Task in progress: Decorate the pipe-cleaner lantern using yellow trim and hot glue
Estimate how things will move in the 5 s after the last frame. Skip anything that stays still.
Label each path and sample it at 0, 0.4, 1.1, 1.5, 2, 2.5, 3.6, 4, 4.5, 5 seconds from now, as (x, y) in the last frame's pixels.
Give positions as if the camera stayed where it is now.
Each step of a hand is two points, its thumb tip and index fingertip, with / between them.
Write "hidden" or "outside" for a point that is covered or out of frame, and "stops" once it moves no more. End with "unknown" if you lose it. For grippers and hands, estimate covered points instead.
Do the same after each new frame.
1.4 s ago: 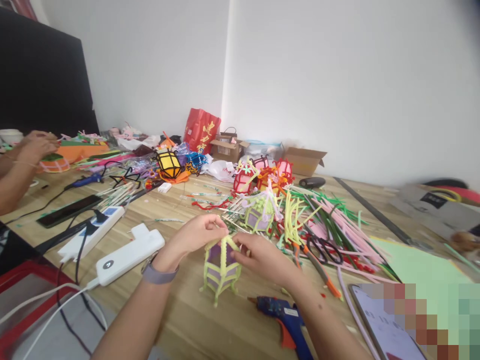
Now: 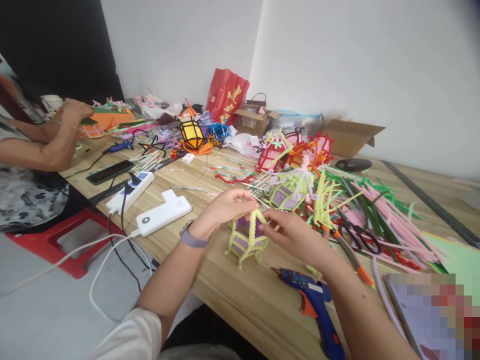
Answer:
left hand: (259, 206)/(256, 205) (260, 206)/(257, 205) (259, 206)/(256, 206) (259, 206)/(256, 205) (261, 205)/(256, 199) (261, 205)/(257, 200) (261, 206)/(259, 212) (260, 208)/(261, 210) (259, 206)/(261, 206) (262, 207)/(264, 210)
right hand: (259, 225)/(255, 228) (261, 222)/(259, 229) (261, 224)/(259, 229) (262, 225)/(257, 228) (270, 220)/(258, 223) (276, 230)/(255, 208) (276, 233)/(255, 206) (277, 234)/(257, 215) (272, 229)/(259, 219) (274, 227)/(265, 227)

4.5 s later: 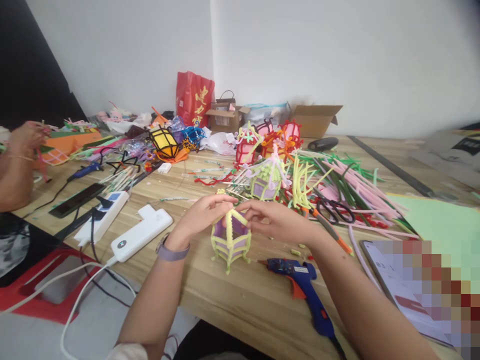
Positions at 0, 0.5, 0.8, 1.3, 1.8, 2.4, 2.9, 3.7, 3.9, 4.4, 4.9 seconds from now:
blue hot glue gun: (300, 275) (300, 275) (300, 275) (300, 275) (300, 275) (300, 275) (302, 276) (307, 234) (299, 232) (297, 232) (325, 247)
left hand: (233, 204)/(238, 202) (234, 204)/(240, 206) (235, 204)/(239, 206) (228, 194)/(235, 203) (236, 214)/(237, 207) (239, 216)/(240, 209) (244, 223)/(248, 220) (246, 217)/(249, 218) stops
right hand: (248, 223)/(234, 216) (249, 221)/(242, 222) (248, 223)/(238, 223) (246, 224)/(239, 226) (245, 224)/(239, 224) (270, 213)/(269, 218) (302, 290)/(311, 301) (302, 240)/(297, 243) (296, 238)/(293, 241) (293, 240)/(287, 242) (327, 281)/(309, 254)

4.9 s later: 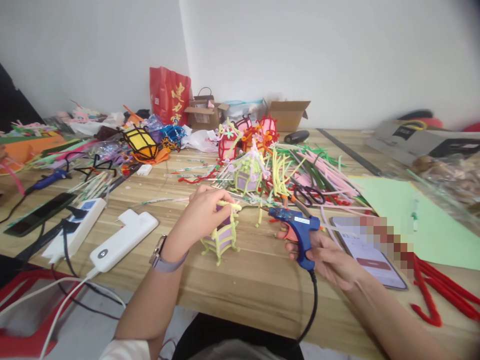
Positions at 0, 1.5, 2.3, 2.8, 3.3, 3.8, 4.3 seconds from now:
blue hot glue gun: (300, 226) (267, 212) (268, 212) (269, 211) stops
right hand: (303, 254)/(288, 234) (264, 211)/(262, 224) (262, 213)/(264, 227) (262, 212)/(263, 227) (261, 211)/(270, 229) (261, 212)/(273, 231) (262, 209)/(269, 228)

